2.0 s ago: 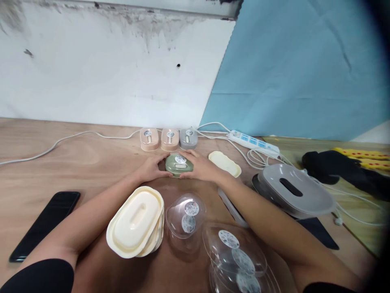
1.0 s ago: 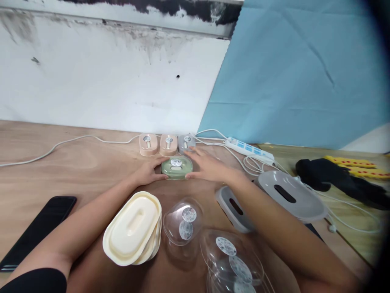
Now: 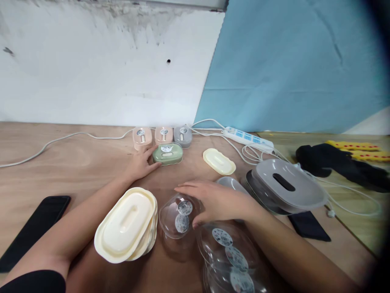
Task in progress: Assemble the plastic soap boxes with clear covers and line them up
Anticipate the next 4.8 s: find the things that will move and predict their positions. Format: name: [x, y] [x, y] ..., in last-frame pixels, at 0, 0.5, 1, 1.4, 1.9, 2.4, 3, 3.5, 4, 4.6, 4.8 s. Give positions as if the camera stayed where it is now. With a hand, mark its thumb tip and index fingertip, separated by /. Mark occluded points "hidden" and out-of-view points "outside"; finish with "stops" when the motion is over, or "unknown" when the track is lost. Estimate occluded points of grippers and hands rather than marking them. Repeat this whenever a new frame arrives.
cream soap box base: [219, 161] [219, 161] [215, 156] [202, 166] [193, 170] [180, 177] [169, 164] [174, 172] [182, 175] stops
clear cover with sticker: [179, 214] [179, 214] [179, 214] [179, 214] [179, 214] [179, 214] [178, 213] [193, 193] [184, 174] stops
left hand: [161, 163]/[158, 146] [146, 188]/[151, 183] [147, 198]/[149, 196] [158, 179]/[161, 178] [162, 174]/[165, 167] [167, 190]/[175, 179] [163, 170]/[156, 165] [165, 179]/[170, 161] [168, 184]/[176, 170] [174, 188]/[178, 163] [174, 187]/[177, 166]
right hand: [192, 226]/[174, 189] [198, 207]/[185, 174] [203, 177]/[203, 163] [203, 185]/[199, 178] [201, 179]/[201, 183] [193, 184]/[188, 189] [193, 236]/[170, 197] [200, 214]/[185, 175] [188, 189]/[184, 162] [187, 189]/[182, 165] [189, 189]/[184, 166]

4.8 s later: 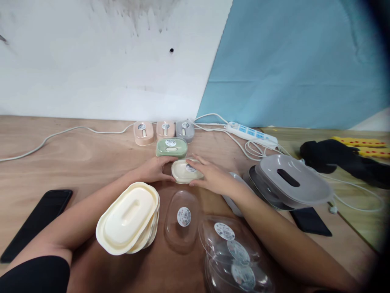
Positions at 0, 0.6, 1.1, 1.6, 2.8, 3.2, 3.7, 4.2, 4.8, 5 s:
clear cover with sticker: [187, 170] [185, 173] [184, 173] [184, 174] [183, 171] [188, 153] [211, 151] [207, 158] stops
stack of cream soap box bases: [129, 218] [129, 218] [129, 218] [129, 218] [129, 218] [129, 218] [129, 214] [134, 211] [134, 214] [134, 214]
left hand: [176, 182]/[179, 161] [169, 183]/[175, 162] [170, 183]/[174, 161] [169, 184]/[174, 161] [168, 181]/[172, 158] [164, 167]/[169, 151] [152, 188]/[153, 187] [155, 180]/[153, 179] [158, 172]/[159, 169] [161, 168]/[162, 165]
right hand: [191, 184]/[186, 161] [194, 185]/[185, 161] [197, 185]/[186, 161] [196, 186]/[185, 163] [197, 181]/[186, 160] [205, 163]/[200, 150] [226, 151]/[227, 143] [215, 166]/[221, 161] [221, 182]/[217, 178] [219, 171]/[216, 167]

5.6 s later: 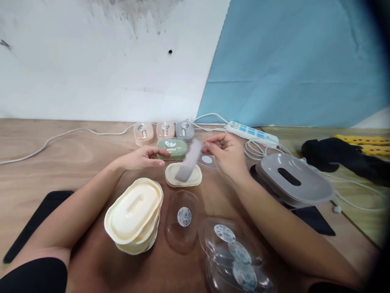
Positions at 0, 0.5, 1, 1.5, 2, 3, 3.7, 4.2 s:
clear cover with sticker: [207, 158] [207, 158] [207, 158] [207, 158] [207, 158] [205, 154] [182, 154] [179, 155]
grey slotted soap tray: [190, 160] [175, 168] [181, 168] [182, 171] [180, 168] [182, 170] [179, 173] [179, 173]
left hand: [166, 165]/[170, 158] [166, 164]/[178, 148] [167, 173]/[174, 156] [167, 179]/[174, 162] [165, 176]/[172, 160] [167, 179]/[169, 159] [167, 163]/[168, 145] [172, 154]/[166, 159]
right hand: [202, 142]/[207, 142] [182, 157]/[178, 150] [187, 157]/[186, 158] [188, 160]/[189, 162] [191, 160]/[185, 157] [199, 156]/[197, 158] [197, 149]/[193, 154] [183, 175]/[182, 146]

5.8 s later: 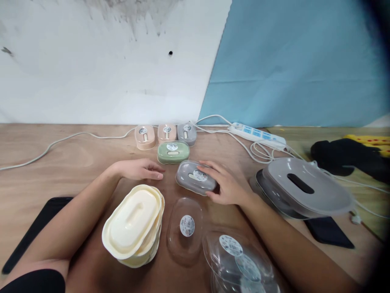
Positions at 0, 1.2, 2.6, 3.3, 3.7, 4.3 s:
clear cover with sticker: [196, 176] [212, 153] stops
grey slotted soap tray: [196, 179] [212, 156] stops
stack of cream soap box bases: [133, 224] [136, 221] [139, 218] [148, 220] stops
cream soap box base: hidden hidden hidden [114, 200] [143, 187] [186, 168]
right hand: [206, 191]/[196, 166] [208, 167]/[208, 156] [210, 166]/[209, 158] [210, 167]/[209, 158] [210, 166]/[209, 158] [203, 172]/[195, 166]

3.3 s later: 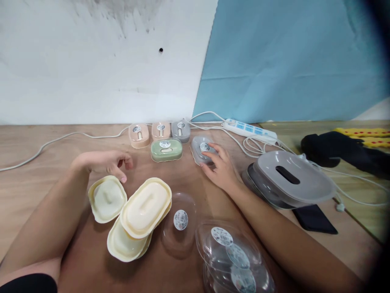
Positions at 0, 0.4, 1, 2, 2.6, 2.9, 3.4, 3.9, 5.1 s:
stack of cream soap box bases: [141, 216] [141, 216] [141, 216] [144, 233] [143, 241] stops
cream soap box base: [108, 199] [137, 185] [178, 164] [180, 175] [181, 174] [181, 174] [181, 174] [181, 174] hidden
grey slotted soap tray: [293, 177] [293, 177] [293, 177] [293, 177] [285, 177] [276, 161] [173, 172] [179, 162] [180, 174]
right hand: [202, 162]/[201, 154] [203, 161]/[201, 154] [195, 168]/[188, 163] [194, 177]/[195, 166] [250, 167]/[254, 143] [248, 158]/[254, 125] [172, 191]/[165, 155] [190, 178]/[190, 151] [192, 189]/[188, 166]

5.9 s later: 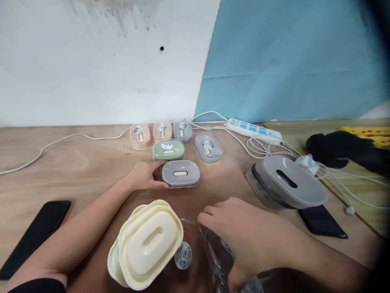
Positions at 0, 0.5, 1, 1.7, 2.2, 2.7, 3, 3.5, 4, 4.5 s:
grey slotted soap tray: [181, 173] [181, 174] [181, 174] [180, 175] [178, 176] [178, 175] [179, 176] [178, 175] [177, 177] [169, 177]
clear cover with sticker: [232, 251] [229, 218] [221, 183] [188, 169] [180, 172] [179, 171] [180, 172] [179, 173] [177, 174] [169, 173]
left hand: [168, 188]/[169, 163] [169, 188]/[169, 163] [168, 187]/[168, 163] [169, 188]/[169, 164] [168, 189]/[169, 164] [168, 188]/[168, 165] [169, 189]/[167, 167] [169, 189]/[166, 168] [169, 193]/[171, 160] [156, 190]/[161, 158]
right hand: [227, 292]/[210, 237] [216, 232]/[200, 199] [208, 180]/[203, 163] [196, 192]/[184, 164] [187, 186]/[170, 171] [185, 184]/[168, 175] [180, 186]/[172, 169] [179, 189]/[172, 171] [179, 191]/[173, 171] [182, 193]/[177, 162]

